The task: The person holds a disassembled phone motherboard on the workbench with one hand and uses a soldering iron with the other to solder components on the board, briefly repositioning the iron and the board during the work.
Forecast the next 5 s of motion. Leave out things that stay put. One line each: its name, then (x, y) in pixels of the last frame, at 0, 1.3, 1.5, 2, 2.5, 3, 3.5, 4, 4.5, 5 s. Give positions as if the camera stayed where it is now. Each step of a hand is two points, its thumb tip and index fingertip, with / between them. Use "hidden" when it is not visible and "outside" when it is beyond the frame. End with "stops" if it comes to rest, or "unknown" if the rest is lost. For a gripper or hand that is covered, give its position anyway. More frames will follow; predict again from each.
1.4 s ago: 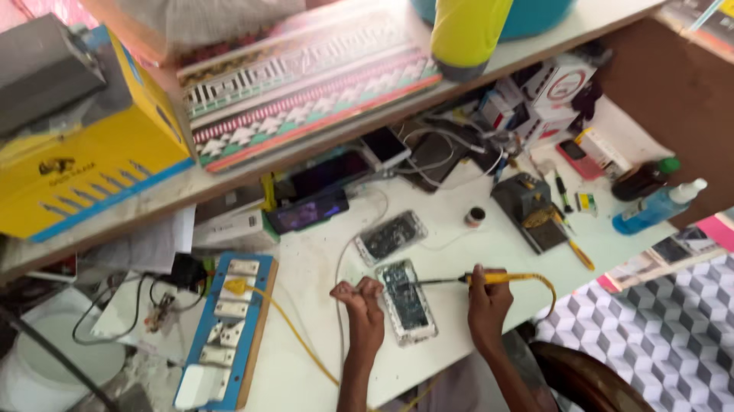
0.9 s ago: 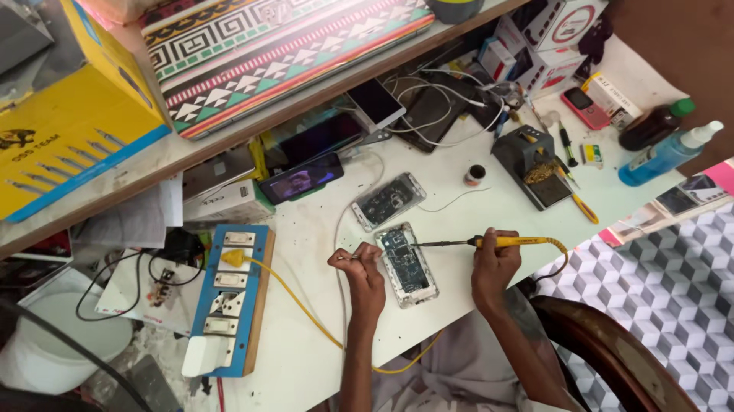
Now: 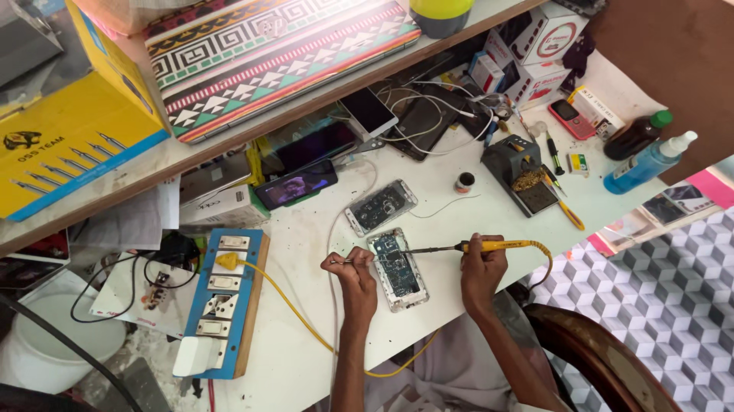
yellow soldering iron: (477, 246) (471, 246) (470, 247) (464, 243) (461, 241) (461, 235) stops
thin metal tweezers: (343, 262) hidden hidden (329, 251) (330, 252) (330, 251) (329, 260) (329, 252) stops
right hand: (475, 235)/(473, 244) (468, 235)/(468, 244) (465, 236)/(465, 245) (460, 233)/(461, 242) (458, 229)/(457, 238) (457, 224)/(457, 233) stops

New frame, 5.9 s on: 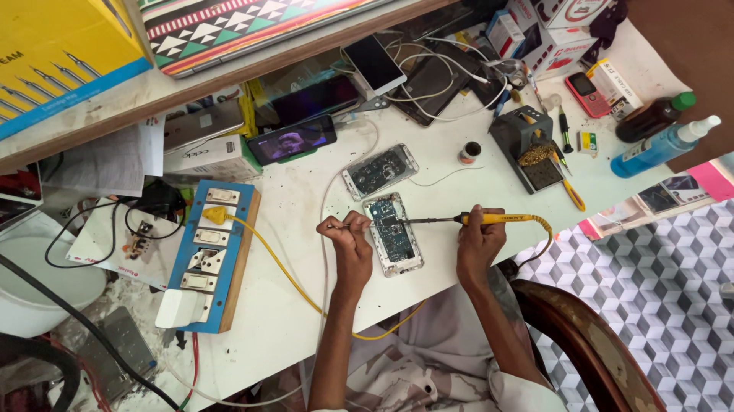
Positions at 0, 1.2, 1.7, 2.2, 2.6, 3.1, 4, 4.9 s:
right hand: (478, 205)/(475, 216) (473, 206)/(470, 215) (467, 204)/(463, 214) (468, 207)/(463, 217) (466, 207)/(463, 217) (466, 207)/(462, 216) (468, 209)/(464, 219) (463, 212)/(460, 222)

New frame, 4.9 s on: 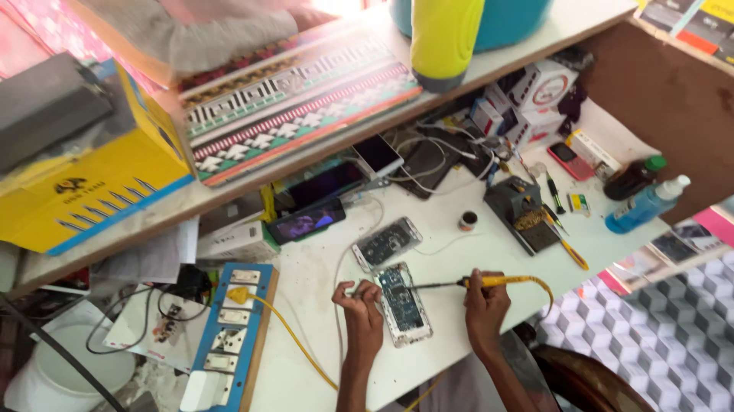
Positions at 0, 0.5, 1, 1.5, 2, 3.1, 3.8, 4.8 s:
left hand: (369, 291)/(358, 286) (368, 287)/(357, 277) (369, 289)/(349, 273) (370, 287)/(357, 279) stops

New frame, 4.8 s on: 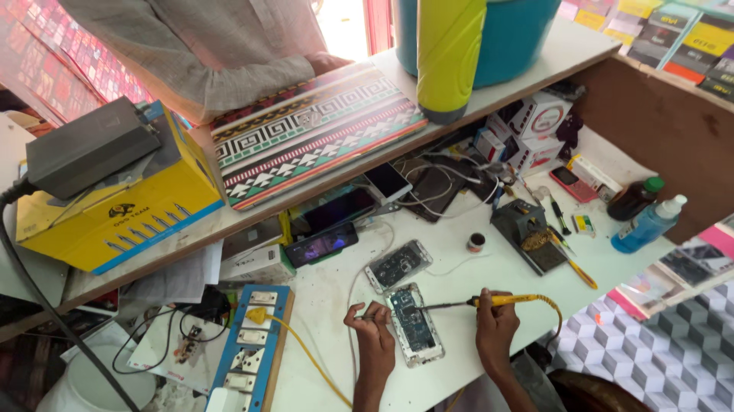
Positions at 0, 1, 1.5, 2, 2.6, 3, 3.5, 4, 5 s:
thin metal tweezers: (365, 318) (364, 318) (372, 318) (361, 302) (369, 306) (371, 310) (366, 309) stops
left hand: (381, 312)/(369, 305) (366, 307)/(351, 307) (369, 309)/(357, 310) (366, 296)/(359, 291) (381, 298)/(369, 292) (386, 304)/(374, 302) (381, 304)/(370, 301) (381, 306)/(370, 306) (378, 305)/(367, 306)

